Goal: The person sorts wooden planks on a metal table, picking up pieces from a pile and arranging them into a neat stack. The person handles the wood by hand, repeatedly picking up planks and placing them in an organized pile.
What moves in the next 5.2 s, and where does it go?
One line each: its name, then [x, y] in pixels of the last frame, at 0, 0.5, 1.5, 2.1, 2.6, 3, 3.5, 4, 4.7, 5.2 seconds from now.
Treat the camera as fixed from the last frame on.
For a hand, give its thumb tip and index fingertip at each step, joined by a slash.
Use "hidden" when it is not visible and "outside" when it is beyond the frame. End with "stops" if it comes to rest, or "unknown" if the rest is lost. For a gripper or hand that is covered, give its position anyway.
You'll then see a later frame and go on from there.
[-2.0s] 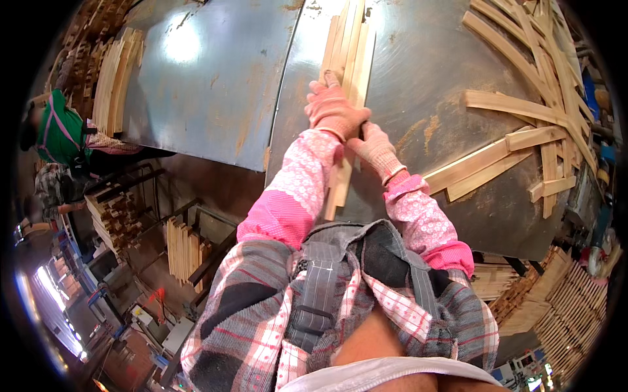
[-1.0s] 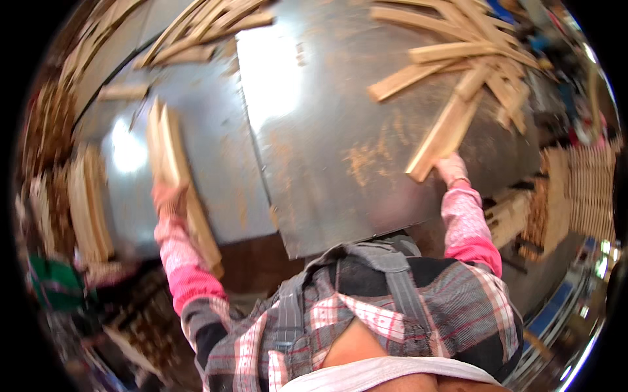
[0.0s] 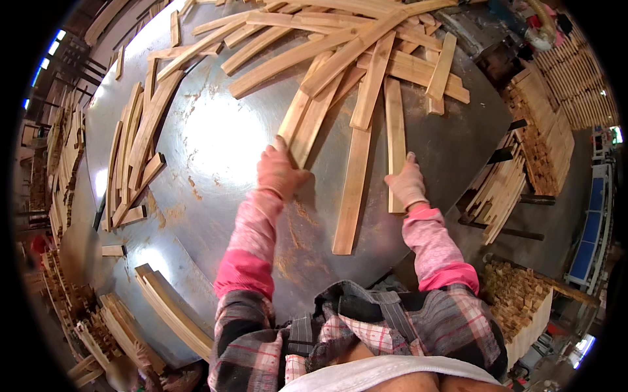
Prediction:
bundle of wooden planks: [308, 110] [282, 163] [242, 267] [241, 260] [197, 284] [182, 306] [189, 314] [195, 319] stops
bundle of wooden planks: hidden hidden hidden hidden hidden hidden [314, 64] [314, 64] [323, 71] [281, 176]
wooden plank: [352, 191] [352, 191] [352, 191] [352, 191] [352, 191] [352, 191] [352, 191] [352, 191] [352, 191] [340, 198]
curved wooden plank: [289, 62] [289, 62] [289, 62] [289, 62] [246, 137] [226, 238] hidden hidden hidden hidden
wooden plank: hidden hidden hidden hidden [287, 169] [287, 169] [287, 169] [348, 148] [369, 137] [349, 159]
left hand: [304, 172]/[274, 139] [267, 207]/[303, 188] [259, 291]/[266, 278] [273, 280]/[257, 269] [222, 285]/[192, 284] [202, 308]/[184, 310] [201, 310]/[181, 308] [236, 145]/[218, 128] [316, 133]/[288, 118] [312, 226]/[307, 219]
right hand: [388, 175]/[406, 156] [352, 96]/[382, 78] [284, 271]/[285, 271] [271, 287]/[277, 267] [277, 139]/[268, 110] [237, 259]/[236, 247] [246, 237]/[252, 217] [352, 215]/[378, 184] [354, 206]/[383, 178] [345, 199]/[371, 174]

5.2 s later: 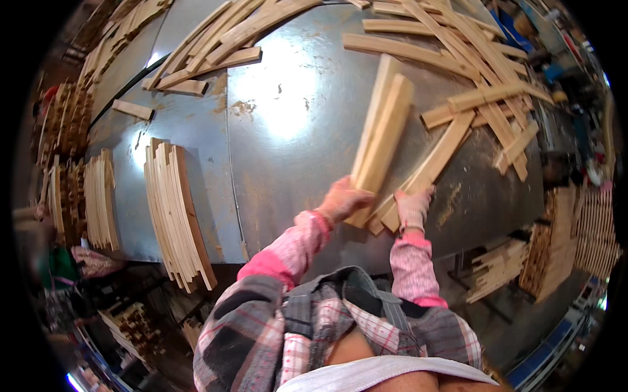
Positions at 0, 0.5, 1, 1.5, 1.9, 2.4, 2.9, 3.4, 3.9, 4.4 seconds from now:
bundle of wooden planks: [381, 137] [283, 179] [285, 182] [293, 184] [256, 172] [217, 203] [203, 201] stops
bundle of wooden planks: hidden hidden hidden hidden hidden [214, 29] [214, 29] [222, 25] [223, 60] [241, 15]
wooden plank: [407, 186] [309, 194] hidden hidden hidden hidden hidden hidden hidden hidden
wooden plank: [437, 162] [312, 183] hidden hidden hidden hidden hidden hidden hidden hidden
wooden plank: hidden hidden hidden hidden hidden [187, 72] [213, 63] [278, 100] [389, 124] [389, 124]
curved wooden plank: hidden hidden hidden hidden hidden hidden hidden hidden [347, 99] [405, 150]
left hand: [373, 194]/[368, 187] [292, 238]/[277, 226] [297, 202]/[253, 183] [281, 234]/[269, 221] [257, 204]/[233, 187] [195, 153]/[181, 145] [188, 65]/[178, 69] [240, 51]/[219, 45] [239, 87]/[243, 90] [255, 28]/[243, 30]
right hand: [400, 192]/[431, 186] [307, 233]/[320, 208] [297, 229]/[305, 217] [290, 218]/[294, 205] [259, 233]/[263, 213] [280, 140]/[287, 118] [253, 67]/[259, 46] [320, 135]/[332, 114] [350, 185]/[359, 178] [285, 43]/[299, 50]

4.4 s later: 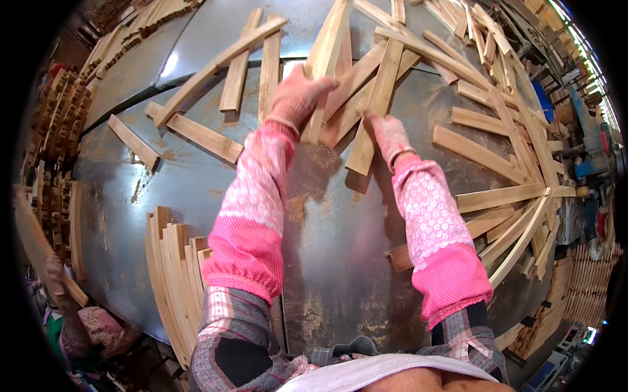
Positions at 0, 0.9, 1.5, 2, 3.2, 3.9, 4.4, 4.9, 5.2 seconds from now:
bundle of wooden planks: [327, 59] [364, 290] [309, 353] [323, 332] [251, 319] [242, 319] [242, 319] hidden hidden
bundle of wooden planks: hidden hidden hidden hidden [395, 334] [438, 273] [393, 296] [334, 312] [344, 308]
wooden plank: hidden hidden hidden hidden hidden [533, 327] [533, 327] [533, 327] [464, 365]
left hand: [337, 84]/[309, 75] [342, 326]/[330, 301] [326, 373]/[321, 358] [338, 376]/[319, 364] [267, 330]/[241, 315] [356, 259]/[338, 244] [362, 347]/[330, 324] [343, 346]/[306, 319] [357, 328]/[314, 306]
right hand: [364, 113]/[372, 122] [390, 310]/[394, 299] [379, 337]/[390, 323] [331, 340]/[352, 318] [391, 357]/[406, 332] [421, 291]/[440, 264] [388, 322]/[400, 291] [338, 328]/[351, 311] [426, 285]/[456, 272]

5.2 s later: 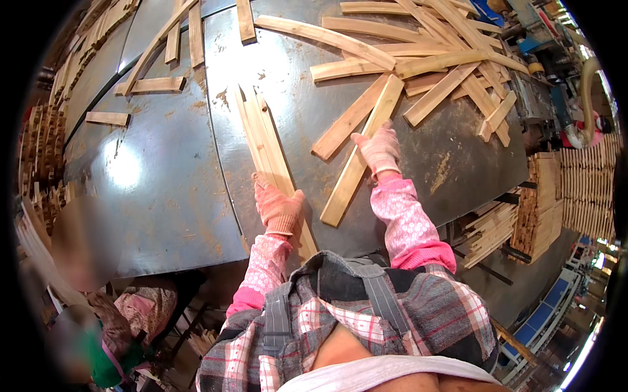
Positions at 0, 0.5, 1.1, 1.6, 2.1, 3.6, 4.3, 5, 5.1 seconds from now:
bundle of wooden planks: [273, 167] [259, 179] [233, 185] [194, 207] [150, 213] [97, 207] hidden hidden hidden
bundle of wooden planks: hidden hidden hidden hidden hidden hidden [178, 41] [177, 60] [184, 78]
wooden plank: [363, 149] [291, 164] hidden hidden hidden hidden hidden hidden hidden
curved wooden plank: [329, 37] [329, 37] [279, 47] [305, 103] [169, 191] hidden hidden hidden hidden
wooden plank: [107, 119] [107, 119] [107, 119] [107, 119] [107, 119] [110, 98] [157, 74] hidden hidden
left hand: [298, 192]/[252, 176] [278, 194]/[235, 181] [231, 195]/[236, 173] [174, 219]/[188, 175] [159, 220]/[138, 217] [111, 105]/[114, 105] [156, 79]/[155, 79] [171, 78]/[182, 72] [172, 103]/[187, 93]
right hand: [352, 139]/[384, 125] [308, 157]/[311, 133] [309, 77]/[318, 62] [347, 144]/[330, 145] [210, 233]/[209, 230] [217, 45]/[234, 31] [188, 63]/[206, 42] [191, 81]/[194, 76] [201, 106]/[204, 100]

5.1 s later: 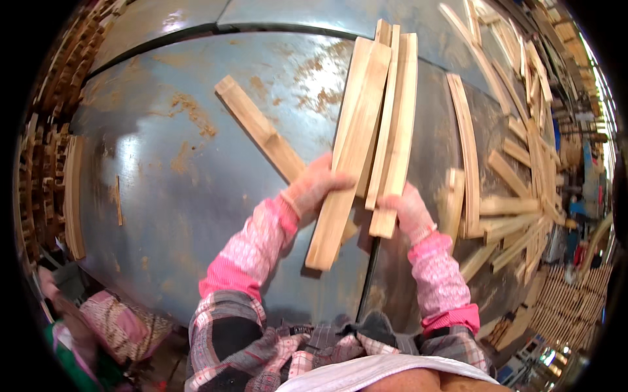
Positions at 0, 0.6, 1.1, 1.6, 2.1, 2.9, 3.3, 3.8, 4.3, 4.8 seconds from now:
bundle of wooden planks: [371, 137] [389, 214] [377, 249] [383, 242] [322, 264] [265, 308] [252, 320] [275, 280] [215, 258] [160, 227]
wooden plank: [275, 147] [275, 147] [275, 147] [309, 225] [301, 256] hidden hidden hidden hidden hidden
wooden plank: hidden [443, 258] [443, 258] [443, 258] [443, 258] [443, 258] [443, 258] [443, 258] [349, 234] [432, 138]
left hand: [358, 180]/[366, 163] [377, 249]/[370, 241] [379, 258]/[356, 246] [330, 238]/[300, 219] [309, 263]/[292, 241] [263, 318]/[252, 292] [232, 294]/[230, 278] [270, 274]/[245, 255] [230, 274]/[196, 249] [169, 245]/[139, 220]
right hand: [384, 201]/[377, 183] [395, 233]/[424, 215] [374, 283]/[399, 257] [362, 278]/[407, 247] [333, 283]/[357, 253] [299, 314]/[291, 287] [270, 275]/[276, 252] [310, 269]/[304, 255] [348, 256]/[369, 218] [432, 204]/[455, 189]

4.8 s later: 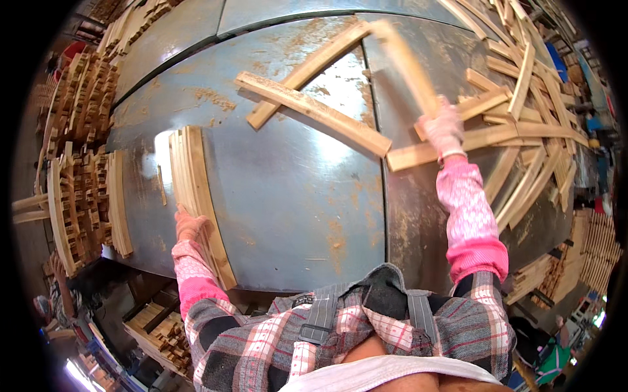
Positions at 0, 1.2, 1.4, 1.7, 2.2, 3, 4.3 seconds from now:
bundle of wooden planks: hidden [314, 182] [312, 217] [301, 215] [256, 192] [232, 215] [232, 215]
wooden plank: [407, 69] [419, 181] [363, 200] [307, 225] hidden hidden hidden
wooden plank: [456, 145] [456, 145] [456, 145] [456, 145] [456, 145] [404, 200] [406, 128]
left hand: [207, 218]/[179, 202] [317, 191]/[323, 186] [316, 251]/[325, 244] [310, 227]/[301, 224] [274, 219]/[253, 211] [394, 230]/[389, 214] [386, 200]/[365, 183]
right hand: [425, 121]/[443, 104] [413, 242]/[407, 218] [383, 247]/[373, 226] [325, 249]/[324, 224] [378, 223]/[391, 197] [480, 156]/[503, 151] [518, 96]/[519, 83]

